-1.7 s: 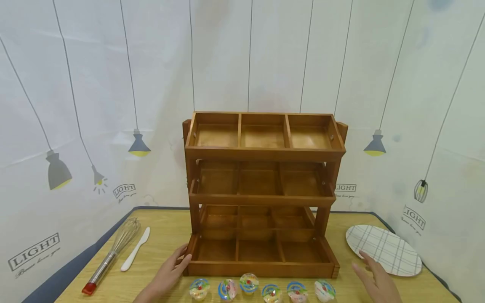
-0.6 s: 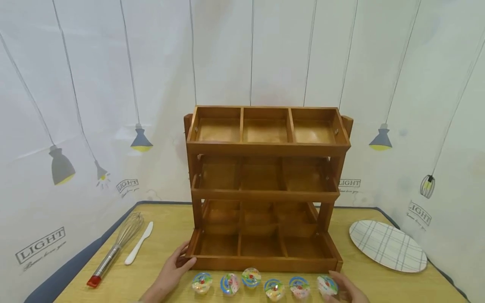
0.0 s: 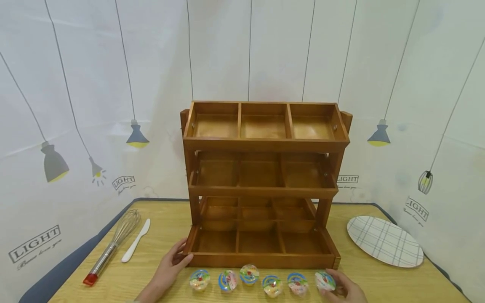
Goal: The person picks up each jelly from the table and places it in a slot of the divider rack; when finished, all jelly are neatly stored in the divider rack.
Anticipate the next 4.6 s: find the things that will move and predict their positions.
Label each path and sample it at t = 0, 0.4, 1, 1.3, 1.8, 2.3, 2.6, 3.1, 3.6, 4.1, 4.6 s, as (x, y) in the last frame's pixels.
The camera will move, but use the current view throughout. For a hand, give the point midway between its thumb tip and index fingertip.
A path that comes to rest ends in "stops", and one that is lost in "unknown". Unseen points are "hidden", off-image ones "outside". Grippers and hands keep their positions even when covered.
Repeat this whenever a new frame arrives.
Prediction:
pale pink jelly cup: (325, 281) (325, 281) (320, 270) (289, 251) (223, 234) (211, 242) (210, 239) (210, 237) stops
right hand: (319, 273) (319, 273) (315, 260) (285, 245) (225, 230) (214, 237) (213, 235) (213, 234) (213, 233) (220, 224) (271, 237)

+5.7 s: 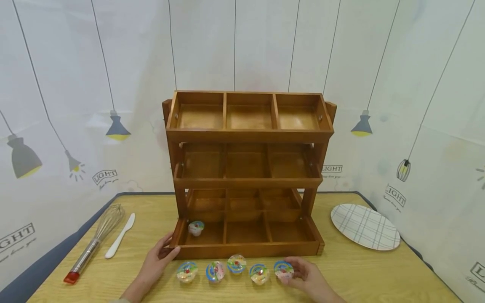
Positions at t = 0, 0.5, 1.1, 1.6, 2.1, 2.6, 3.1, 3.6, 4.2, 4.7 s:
pink jelly cup with blue lid: (284, 271) (284, 271) (283, 265) (249, 238) (211, 231) (208, 235) (205, 237) (204, 236) (207, 236) (209, 237)
right hand: (282, 263) (283, 264) (281, 258) (248, 233) (212, 226) (209, 231) (208, 233) (209, 229) (210, 232) (237, 240)

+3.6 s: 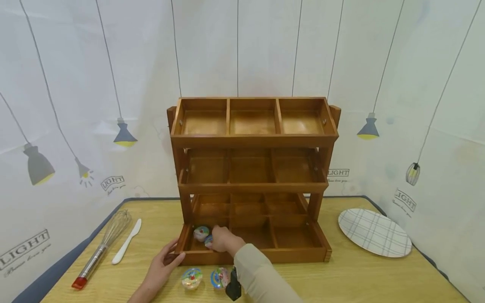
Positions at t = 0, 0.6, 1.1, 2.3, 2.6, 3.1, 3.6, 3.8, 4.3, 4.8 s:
yellow jelly cup: (264, 280) (264, 280) (264, 280) (265, 280) (264, 281) (265, 271) (249, 237) (245, 235) (243, 235) (241, 232)
right hand: (214, 234) (215, 238) (241, 245) (264, 271) (264, 272) (264, 263) (249, 230) (246, 230) (243, 231) (240, 225)

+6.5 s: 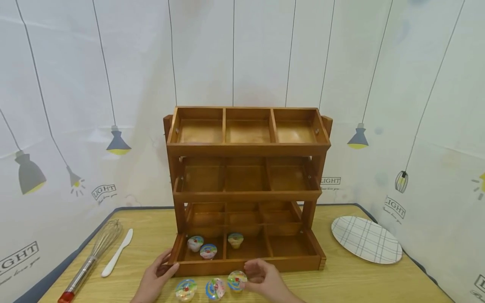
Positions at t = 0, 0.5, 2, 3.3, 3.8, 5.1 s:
yellow jelly cup: (237, 280) (237, 281) (254, 246) stops
right hand: (244, 267) (237, 271) (254, 241) (250, 246) (244, 242) (216, 283)

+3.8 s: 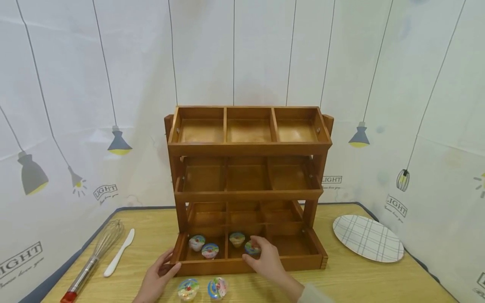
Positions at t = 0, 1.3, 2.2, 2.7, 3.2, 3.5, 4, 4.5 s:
pink jelly cup with blue lid: (217, 289) (219, 288) (253, 268) (283, 240) (278, 239) stops
right hand: (246, 242) (218, 282) (251, 261) (280, 235) (278, 236) (276, 232) (276, 230) (255, 235)

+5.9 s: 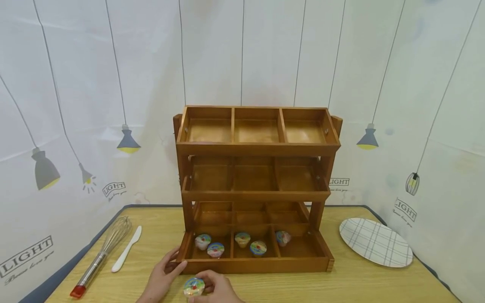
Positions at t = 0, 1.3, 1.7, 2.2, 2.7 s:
yellow jelly cup: (194, 288) (292, 258) (300, 247) stops
right hand: (197, 281) (289, 252) (296, 241) stops

